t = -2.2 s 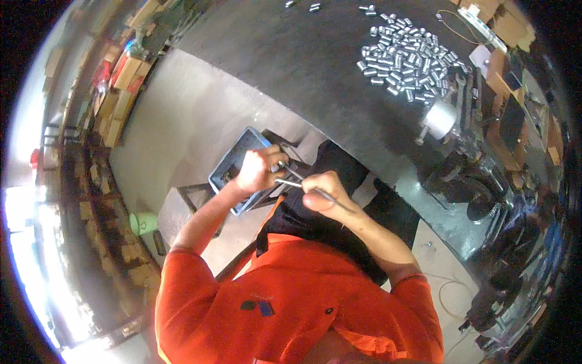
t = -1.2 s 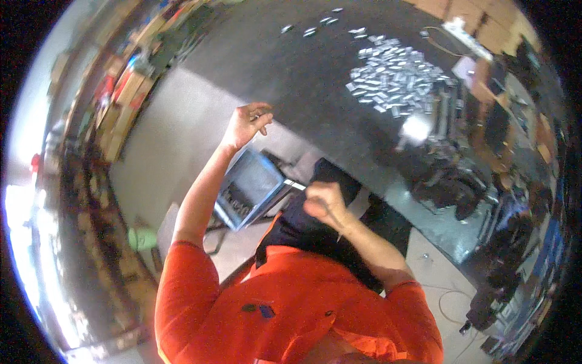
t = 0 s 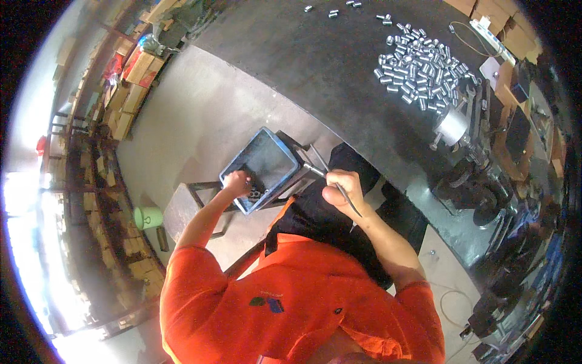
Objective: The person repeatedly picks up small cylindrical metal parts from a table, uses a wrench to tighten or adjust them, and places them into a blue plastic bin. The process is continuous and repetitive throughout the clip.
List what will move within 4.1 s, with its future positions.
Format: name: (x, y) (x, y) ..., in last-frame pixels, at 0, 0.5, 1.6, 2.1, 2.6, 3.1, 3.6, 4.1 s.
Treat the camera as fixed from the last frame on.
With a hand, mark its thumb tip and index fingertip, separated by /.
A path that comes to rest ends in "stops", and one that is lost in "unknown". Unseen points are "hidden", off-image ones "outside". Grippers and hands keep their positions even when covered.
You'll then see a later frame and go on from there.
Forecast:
long thin metal file: (337, 184) (331, 189) (335, 192) (325, 194) (329, 185) (340, 192) (335, 186) (335, 186)
cylindrical metal plug gauge: (316, 171) (310, 178) (309, 181) (303, 185) (311, 175) stops
small cylindrical metal part: (247, 181) (290, 173) (279, 149) (293, 168) (347, 81) hidden hidden hidden
left hand: (248, 186)/(248, 181) (286, 165)/(292, 170) (280, 156)/(281, 146) (294, 174)/(299, 162) (353, 88)/(347, 75) (275, 112)/(274, 104) (235, 180)/(236, 178) (237, 178)/(238, 177)
right hand: (324, 190)/(336, 189) (318, 198)/(331, 194) (318, 201)/(332, 199) (313, 204)/(322, 201) (321, 190)/(332, 191) stops

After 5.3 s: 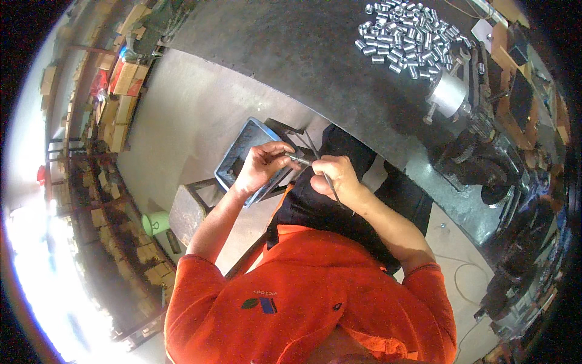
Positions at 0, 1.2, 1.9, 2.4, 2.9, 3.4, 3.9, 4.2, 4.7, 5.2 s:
long thin metal file: (324, 173) (318, 184) (329, 170) (329, 171) (329, 170) (325, 173) (323, 174) (326, 179) (329, 177) (322, 180)
cylindrical metal plug gauge: (304, 161) (296, 177) (305, 157) (305, 161) (306, 160) (301, 164) (304, 167) (300, 174) (302, 172) (299, 178)
small cylindrical metal part: hidden hidden hidden hidden (243, 169) (281, 159) (290, 165) (267, 148) (272, 150) (266, 127)
left hand: (288, 157)/(292, 153) (291, 157)/(291, 144) (340, 24)/(334, 12) (232, 174)/(233, 167) (247, 174)/(245, 167) (287, 168)/(285, 155) (291, 162)/(293, 161) (270, 153)/(272, 143) (277, 156)/(278, 144) (274, 130)/(272, 125)
right hand: (313, 181)/(323, 177) (308, 196)/(317, 189) (318, 176)/(331, 177) (319, 178)/(330, 177) (319, 178)/(330, 177) (315, 184)/(327, 180) (313, 185)/(326, 179) (316, 191)/(330, 186) (314, 190)/(331, 186) (312, 198)/(326, 192)

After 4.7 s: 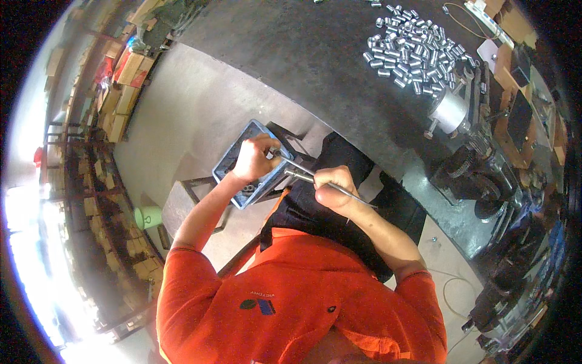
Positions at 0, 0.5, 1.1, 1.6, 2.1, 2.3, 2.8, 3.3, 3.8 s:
long thin metal file: (327, 183) (320, 186) (321, 184) (329, 187) (328, 178) (327, 178) (321, 182) (316, 183) (323, 171)
small cylindrical metal part: (272, 153) (268, 130) (341, 76) hidden hidden hidden hidden hidden hidden
small cylindrical metal part: hidden hidden hidden hidden hidden hidden (259, 158) (284, 169) (290, 161)
left hand: (277, 159)/(278, 147) (276, 133)/(274, 129) (351, 83)/(343, 73) (288, 75)/(287, 65) (234, 183)/(234, 179) (237, 185)/(237, 183) (264, 165)/(262, 158) (286, 175)/(289, 163) (291, 160)/(295, 156)
right hand: (312, 195)/(328, 192) (309, 203)/(324, 198) (310, 188)/(323, 189) (312, 189)/(326, 189) (318, 186)/(330, 185) (316, 187)/(329, 184) (308, 191)/(324, 188) (307, 191)/(316, 187) (315, 183)/(324, 182)

